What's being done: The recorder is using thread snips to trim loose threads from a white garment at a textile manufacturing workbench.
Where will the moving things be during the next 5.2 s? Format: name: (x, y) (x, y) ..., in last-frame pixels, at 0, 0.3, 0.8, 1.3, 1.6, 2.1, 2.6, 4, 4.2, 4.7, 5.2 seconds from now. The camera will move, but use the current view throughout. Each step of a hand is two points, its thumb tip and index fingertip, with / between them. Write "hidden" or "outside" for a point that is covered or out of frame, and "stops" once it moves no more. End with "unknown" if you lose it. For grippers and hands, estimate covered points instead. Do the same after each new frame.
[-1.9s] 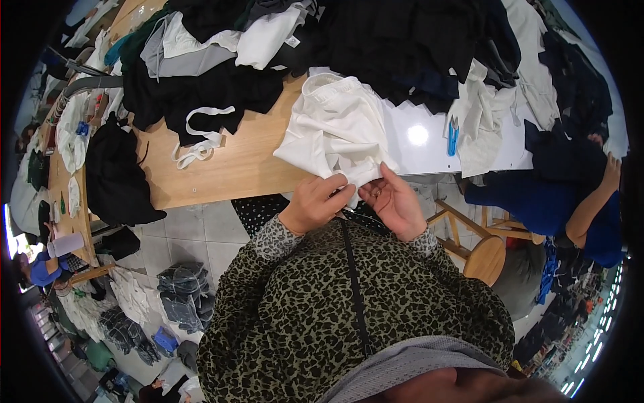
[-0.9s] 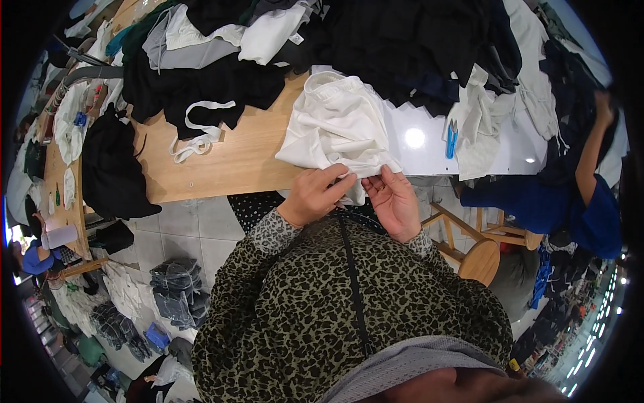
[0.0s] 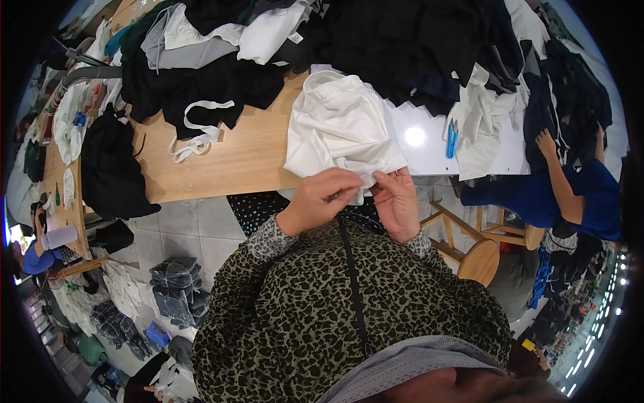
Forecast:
metal thread snips: hidden (335, 165) (349, 190) (349, 194) (350, 192) stops
left hand: (355, 198)/(362, 186) (347, 170)/(346, 157) (358, 178)/(361, 179) (362, 175)/(363, 180) (362, 173)/(363, 181) (363, 171)/(365, 177) stops

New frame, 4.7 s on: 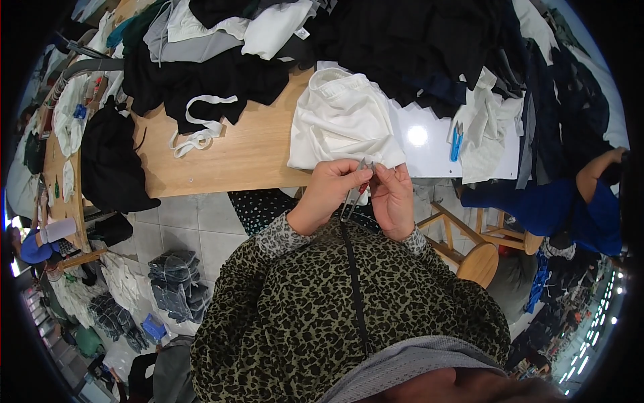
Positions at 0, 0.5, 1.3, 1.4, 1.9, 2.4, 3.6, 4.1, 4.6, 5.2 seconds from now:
metal thread snips: (355, 190) (355, 191) (355, 174) (355, 174) (327, 158) hidden hidden hidden (344, 182) (348, 183)
left hand: (368, 171)/(370, 177) (368, 173)/(370, 179) (357, 174)/(358, 161) (358, 174)/(357, 163) (348, 159)/(352, 158) (360, 169)/(355, 166) (360, 173)/(359, 170) (360, 166)/(357, 155) (349, 195)/(343, 173) (353, 194)/(346, 175)
right hand: (381, 165)/(386, 149) (382, 165)/(386, 147) (370, 174)/(379, 147) (369, 175)/(378, 148) (367, 176)/(376, 149) (363, 179)/(372, 149) (362, 181)/(363, 150) (369, 168)/(364, 163) (368, 165)/(364, 167) (367, 168)/(365, 169)

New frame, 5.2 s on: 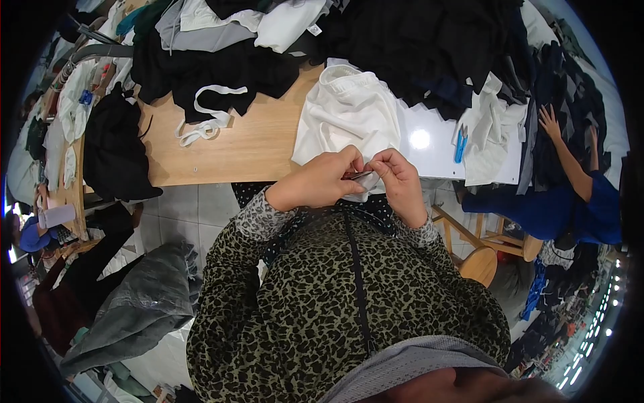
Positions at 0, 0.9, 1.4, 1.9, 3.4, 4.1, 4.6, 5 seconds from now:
white garment: (348, 121) (346, 114) (339, 119) (336, 120) (319, 116) stops
metal thread snips: (355, 176) (333, 156) (320, 145) (326, 154) (305, 145) (322, 153) (324, 149) (326, 148)
left hand: (360, 187)/(354, 169) (356, 142)/(353, 138) (345, 146)/(344, 144) (350, 160)/(344, 156) (330, 142)/(323, 130) (344, 150)/(344, 142) (348, 144)/(348, 137) (350, 145)/(350, 138)
right hand: (375, 162)/(372, 164) (355, 179)/(353, 181) (368, 141)/(361, 133) (364, 137)/(357, 113) (356, 152)/(355, 129) (365, 151)/(370, 123) (367, 151)/(373, 121) (368, 149)/(374, 118)

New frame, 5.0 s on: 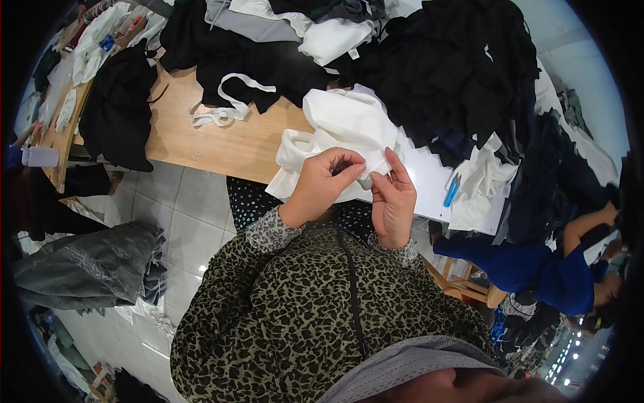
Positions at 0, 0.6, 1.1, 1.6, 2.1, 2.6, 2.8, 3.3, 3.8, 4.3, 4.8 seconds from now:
white garment: (342, 138) (344, 142) (344, 140) (345, 141) (345, 141) (347, 139) (346, 140) (347, 140) (347, 140) (355, 130) (362, 136)
left hand: (362, 168)/(362, 161) (362, 178)/(363, 170) (359, 178)/(355, 174) (359, 178)/(358, 174) (357, 181)/(352, 177) (357, 179)/(355, 173) (361, 177)/(360, 168) (354, 179)/(357, 177) (366, 181)/(368, 181) (363, 162)/(362, 159) (356, 157)/(356, 135)
right hand: (375, 175)/(385, 150) (372, 177)/(387, 155) (368, 179)/(382, 153) (369, 180)/(386, 154) (366, 181)/(379, 154) (370, 177)/(381, 151) (370, 178)/(378, 153) (374, 175)/(380, 153) (375, 171)/(383, 149) (372, 173)/(395, 146) (378, 165)/(372, 165)

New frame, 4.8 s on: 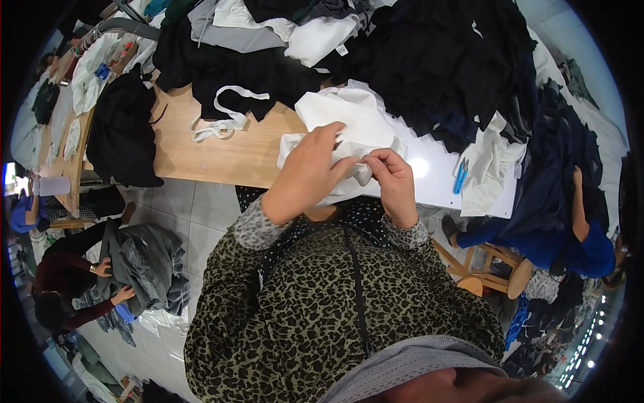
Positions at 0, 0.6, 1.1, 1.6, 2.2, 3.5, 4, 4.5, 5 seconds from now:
white garment: (352, 131) (343, 134) (343, 135) (339, 134) (339, 133) (327, 135) stops
metal thread snips: hidden (350, 176) (352, 174) (337, 153) hidden (315, 165) (313, 162) (316, 165) (304, 162)
left hand: (346, 153)/(344, 131) (355, 189)/(352, 163) (356, 189)/(353, 161) (359, 156)/(356, 160) (364, 160)/(354, 161) (338, 165)/(329, 147) (336, 170)/(333, 149) (336, 166)/(336, 158) (325, 157)/(324, 157)
right hand: (371, 158)/(365, 158) (369, 161)/(367, 161) (375, 159)/(372, 160) (385, 157)/(390, 143) (362, 180)/(375, 150) (356, 164)/(353, 141) (361, 160)/(367, 136) (361, 162)/(368, 138) (366, 164)/(376, 136)

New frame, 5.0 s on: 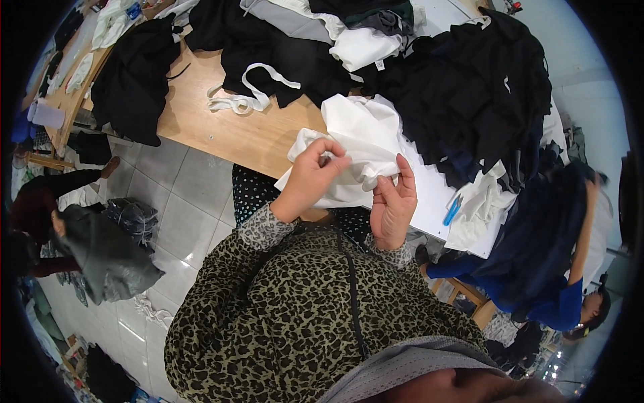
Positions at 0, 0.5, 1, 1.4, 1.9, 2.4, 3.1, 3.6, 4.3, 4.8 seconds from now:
metal thread snips: (325, 159) (335, 160) (346, 161) (347, 162) (348, 164) (350, 166) (343, 183) (350, 200) (356, 200) (359, 200)
left hand: (347, 159)/(345, 159) (367, 174)/(362, 172) (368, 166)/(364, 170) (361, 159)/(359, 165) (368, 167)/(365, 170) (370, 175)/(373, 162) (355, 184)/(359, 180) (366, 178)/(364, 184) (372, 173)/(371, 182) (376, 175)/(373, 184)
right hand: (383, 177)/(397, 153) (381, 179)/(401, 153) (377, 181)/(402, 154) (372, 182)/(403, 154) (375, 183)/(406, 154) (377, 185)/(397, 155) (372, 174)/(383, 150) (377, 169)/(391, 146) (382, 171)/(393, 147) unknown

